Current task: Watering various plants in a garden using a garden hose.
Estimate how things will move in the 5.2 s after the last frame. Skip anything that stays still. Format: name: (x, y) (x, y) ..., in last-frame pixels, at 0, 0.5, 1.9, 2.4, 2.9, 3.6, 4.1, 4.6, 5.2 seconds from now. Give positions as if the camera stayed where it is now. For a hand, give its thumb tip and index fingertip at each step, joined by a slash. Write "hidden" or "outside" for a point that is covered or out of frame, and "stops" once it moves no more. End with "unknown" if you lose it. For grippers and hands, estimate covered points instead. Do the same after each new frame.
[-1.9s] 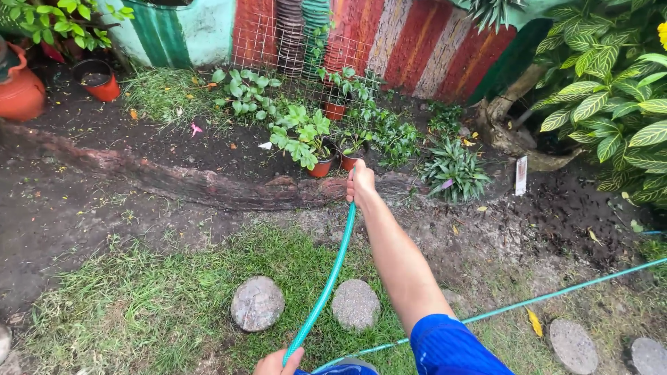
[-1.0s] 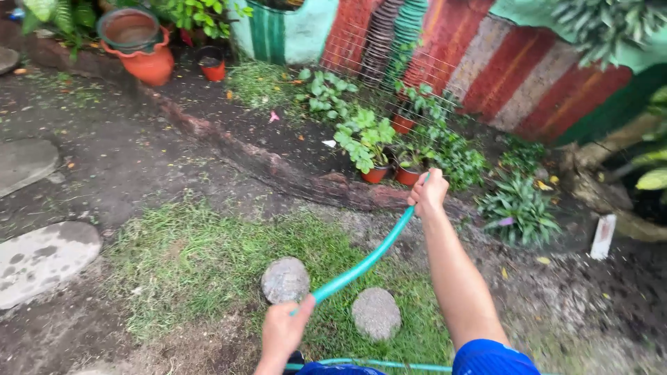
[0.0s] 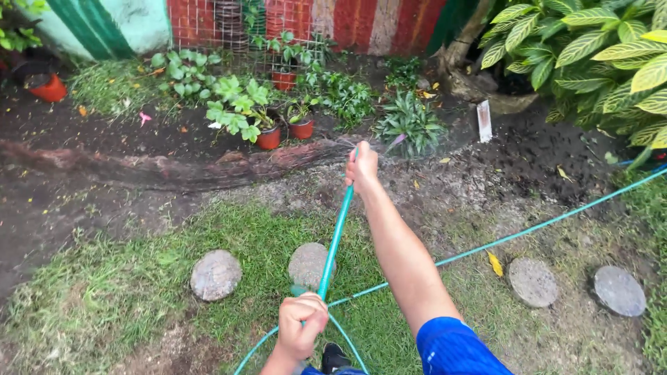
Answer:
green garden hose: (335, 245) (339, 253) outside outside outside outside outside outside outside
left hand: (325, 310)/(318, 335) (300, 311)/(303, 327) (630, 312)/(626, 311) (635, 303)/(611, 300) outside outside outside outside outside
right hand: (357, 149)/(353, 158) (381, 157)/(374, 170) outside outside outside outside outside outside outside

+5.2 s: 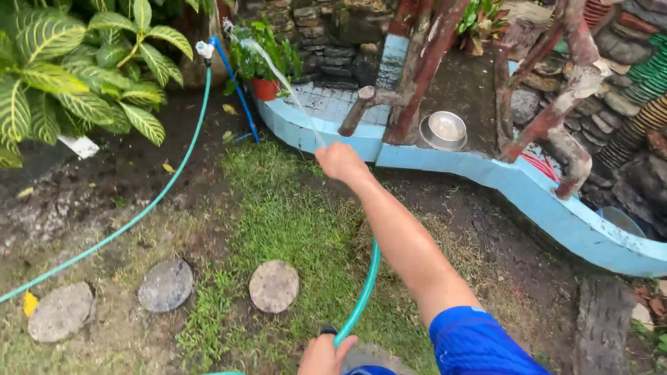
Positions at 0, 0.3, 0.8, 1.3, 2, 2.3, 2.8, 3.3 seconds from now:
green garden hose: (371, 279) (388, 283) (448, 247) (434, 222) (469, 219) (507, 284) (601, 373) outside
left hand: (356, 336)/(336, 352) (374, 346)/(351, 367) (420, 288)/(413, 315) (403, 258)/(394, 284) (447, 260)/(447, 260) (451, 304)/(447, 304) (524, 354)/(523, 333) outside
right hand: (323, 153)/(328, 168) (345, 153)/(347, 168) (387, 122)/(392, 137) (375, 111)/(383, 124) (457, 110)/(452, 116) (573, 220)/(560, 224) outside outside

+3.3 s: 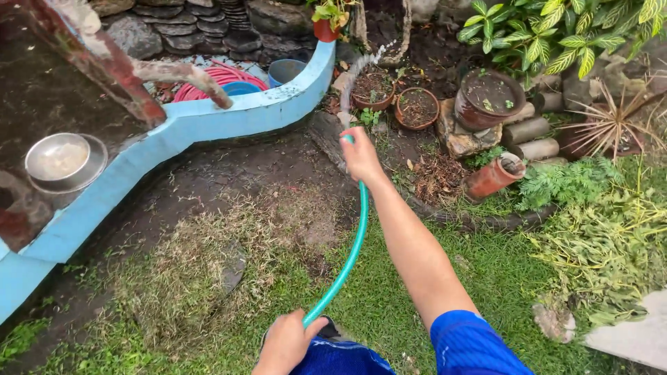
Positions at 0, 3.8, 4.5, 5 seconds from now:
green garden hose: (353, 255) (491, 202) (500, 211) (503, 192)
right hand: (345, 138)/(342, 137) (512, 128)/(507, 129) (516, 139)/(510, 141) (515, 124)/(510, 126)

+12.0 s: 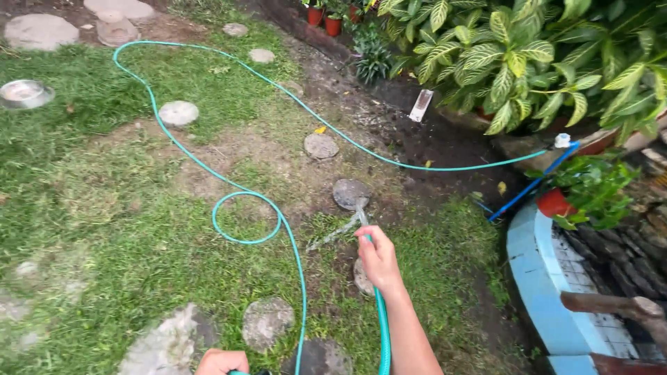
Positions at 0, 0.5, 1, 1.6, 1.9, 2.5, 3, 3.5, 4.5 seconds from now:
green garden hose: (385, 339) (347, 296) (288, 197) (229, 125) (195, 88) (179, 41) (178, 13) outside outside
left hand: (255, 374)/outside outside (180, 249)/(181, 253) (164, 142)/(147, 135) (134, 87)/(115, 80) (131, 41)/(112, 35) (133, 4)/outside outside outside
right hand: (366, 234)/(359, 233) (325, 178)/(317, 181) (283, 115)/(279, 116) (214, 67)/(211, 70) (191, 46)/(188, 50) (181, 17)/(177, 20) (184, 4)/(179, 6) outside outside

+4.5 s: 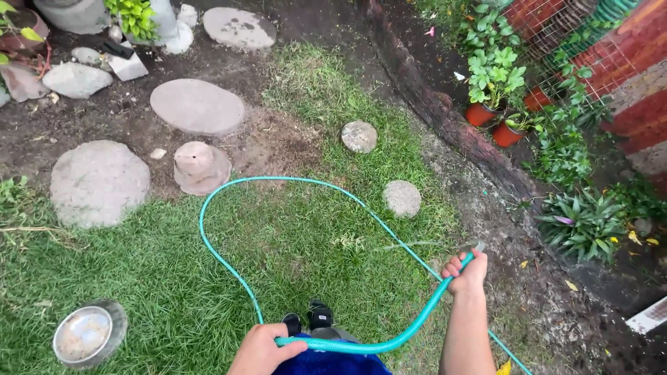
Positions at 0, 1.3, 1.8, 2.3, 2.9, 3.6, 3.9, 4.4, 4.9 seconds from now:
green garden hose: (401, 340) (401, 349) (400, 352) (400, 352) (400, 354) (400, 354) (401, 355) (399, 356) (399, 348)
right hand: (470, 247)/(465, 257) (408, 234)/(404, 246) (403, 236)/(399, 251) (406, 235)/(401, 248) (409, 236)/(404, 248) (409, 239)/(403, 251) (409, 239)/(404, 252) (409, 241)/(404, 253) (418, 245)/(412, 255)

